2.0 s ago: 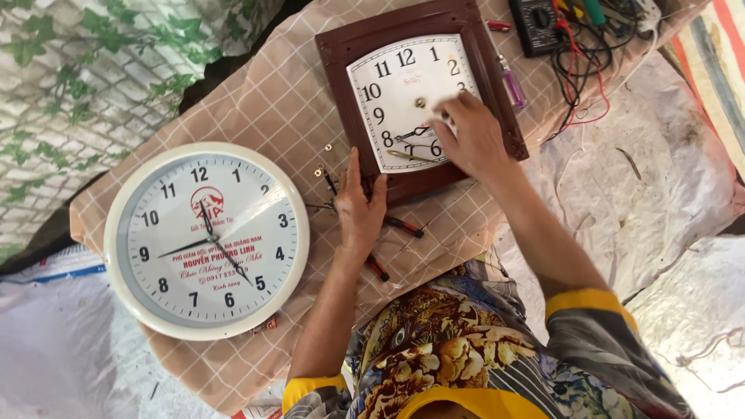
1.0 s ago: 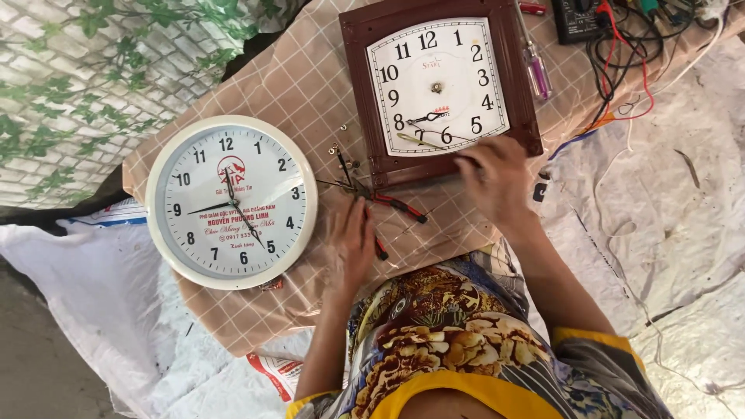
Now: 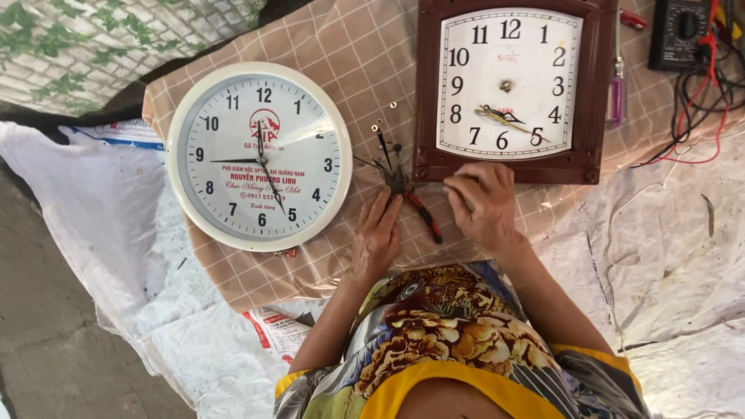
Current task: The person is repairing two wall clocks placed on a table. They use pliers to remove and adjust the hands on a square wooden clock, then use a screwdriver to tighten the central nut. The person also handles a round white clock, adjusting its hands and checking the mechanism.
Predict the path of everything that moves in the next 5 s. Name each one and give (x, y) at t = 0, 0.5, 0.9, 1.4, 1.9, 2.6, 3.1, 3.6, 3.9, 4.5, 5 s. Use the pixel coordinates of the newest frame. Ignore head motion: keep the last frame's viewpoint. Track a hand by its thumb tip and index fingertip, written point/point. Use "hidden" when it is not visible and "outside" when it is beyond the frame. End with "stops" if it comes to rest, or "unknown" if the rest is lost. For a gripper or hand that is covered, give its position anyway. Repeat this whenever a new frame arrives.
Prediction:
round white wall clock: (260, 157) (260, 157) (260, 157) (266, 156) (265, 157) (214, 221) (214, 265) (222, 274) (227, 265) (257, 202) (263, 197)
left hand: (391, 218)/(401, 196) (385, 215)/(397, 196) (303, 193)/(288, 172) (201, 212)/(166, 215) (206, 200)/(192, 191) (157, 281)/(164, 273) (167, 315)/(170, 297) (180, 324)/(181, 304) (183, 318)/(180, 299) (200, 244)/(190, 238) (211, 232)/(197, 226)
right hand: (449, 185)/(448, 183) (421, 220)/(420, 214) (403, 232)/(399, 213) (357, 207)/(361, 170) (342, 186)/(344, 160) (309, 279)/(299, 238) (310, 325)/(288, 263) (309, 320)/(291, 266) (313, 307)/(298, 253) (327, 268)/(345, 210) (358, 251)/(360, 210)

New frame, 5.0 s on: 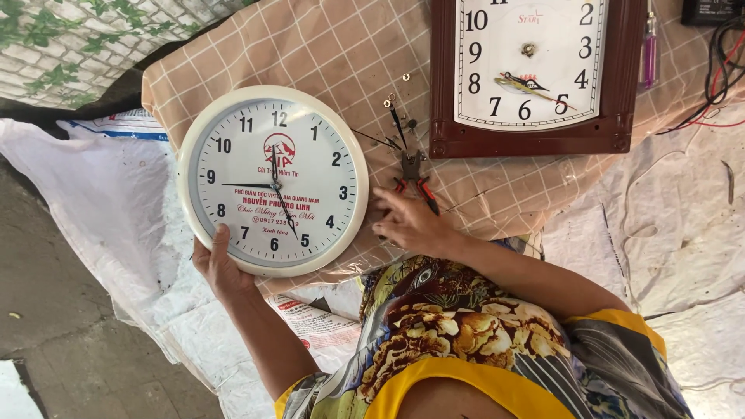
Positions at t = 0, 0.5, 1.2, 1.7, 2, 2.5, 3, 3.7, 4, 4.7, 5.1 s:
small brass nut: (406, 77) (406, 77) (406, 77) (406, 77) (406, 77) (406, 77) (406, 77) (406, 77) (406, 77) (406, 77) (393, 88)
left hand: (223, 220)/(208, 214) (213, 218)/(176, 220) (398, 138)/(411, 126) (407, 93)/(412, 85) (381, 93)/(382, 97) (394, 116)/(392, 120) (417, 179)/(416, 165) (423, 172)/(417, 160) (425, 159)/(420, 162) (381, 112)/(386, 122) (385, 100)/(385, 94)
right hand: (376, 232)/(375, 190) (436, 194)/(429, 184) (442, 186)/(437, 181) (446, 188)/(441, 183) (445, 190)/(443, 185) (448, 188)/(441, 185) (444, 190)/(438, 184) (445, 189)/(441, 187) stops

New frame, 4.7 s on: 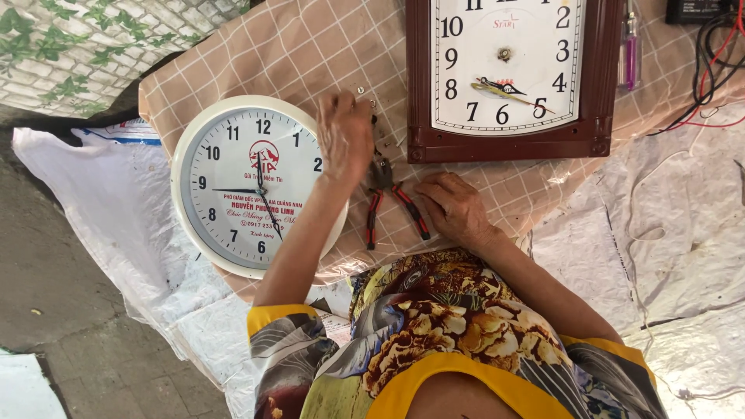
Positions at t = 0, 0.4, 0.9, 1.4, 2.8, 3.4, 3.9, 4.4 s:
left hand: (358, 114)/(363, 124) (362, 102)/(361, 97) (371, 106)/(365, 105) (377, 105)/(369, 101) (377, 115)/(376, 117) (373, 123)/(370, 122) (375, 119)/(371, 118) (420, 143)/(392, 107)
right hand: (421, 191)/(415, 190) (419, 192)/(418, 187) (419, 192)/(418, 188) (422, 193)/(419, 189) (422, 195)/(416, 192) (422, 193)/(415, 192) (423, 192)/(416, 191) (457, 178)/(451, 172)

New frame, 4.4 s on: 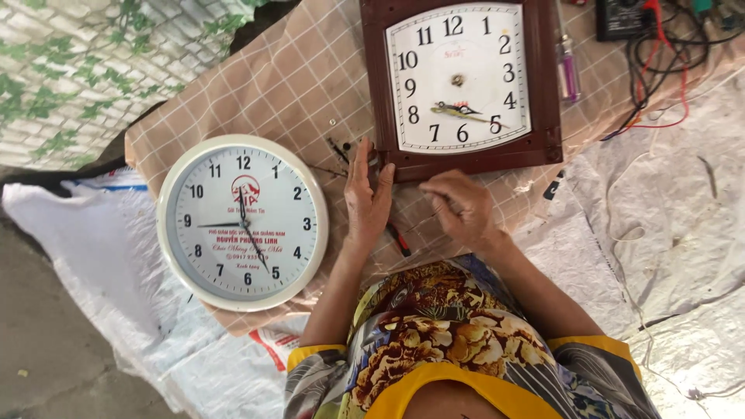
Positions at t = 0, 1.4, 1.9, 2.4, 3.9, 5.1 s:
left hand: (390, 165)/(361, 135) (381, 146)/(371, 118) stops
right hand: (428, 194)/(422, 189) (457, 78)/(445, 56) (460, 84)/(442, 63) (452, 81)/(444, 62) (452, 75)/(446, 55) (461, 84)/(441, 66)

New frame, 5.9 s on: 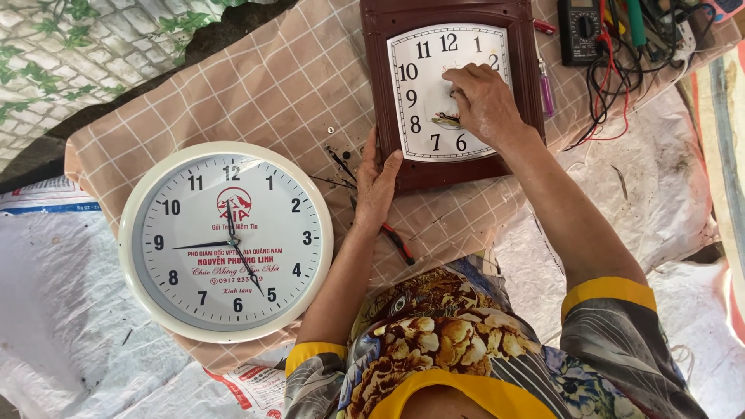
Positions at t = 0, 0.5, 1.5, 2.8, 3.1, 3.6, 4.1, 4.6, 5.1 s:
square brown wooden clock: (452, 92) (453, 93) (454, 95) (471, 101) (471, 99) (472, 99) (470, 95) stops
left hand: (396, 153)/(375, 126) (396, 154)/(376, 126) (400, 154)/(377, 125) (425, 159)/(387, 126) (421, 160)/(386, 127) (415, 157)/(386, 126) (411, 156)/(382, 124) (414, 154)/(382, 121) (421, 157)/(384, 123)
right hand: (462, 92)/(445, 77) (461, 84)/(462, 68) (464, 97)/(462, 79) (499, 134)/(504, 117) (543, 147)/(563, 131) (543, 148)/(548, 135) (542, 148)/(548, 136) (540, 148)/(546, 134) (534, 150)/(540, 140)

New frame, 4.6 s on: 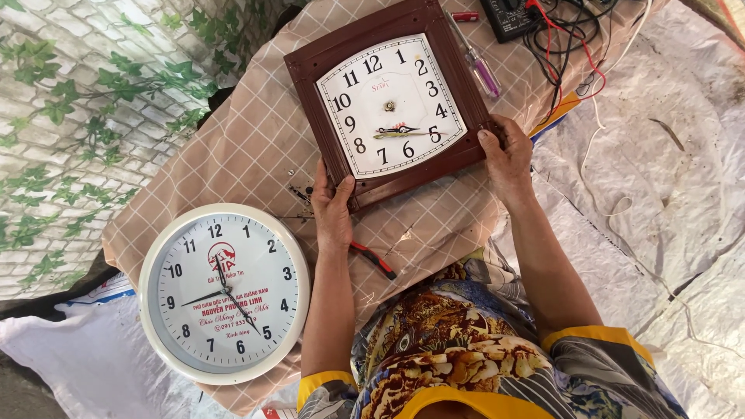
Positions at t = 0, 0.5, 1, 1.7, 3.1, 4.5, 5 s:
left hand: (353, 172)/(321, 152) (357, 173)/(319, 153) (352, 173)/(316, 155) (345, 186)/(318, 164) (317, 183)/(319, 186) (329, 185)/(325, 168) (324, 189)/(316, 179)
right hand: (479, 131)/(483, 115) (479, 134)/(486, 122) (476, 134)/(485, 116) (481, 136)/(485, 118) (480, 134)/(482, 120) (411, 120)/(404, 108) (394, 109)/(388, 98)

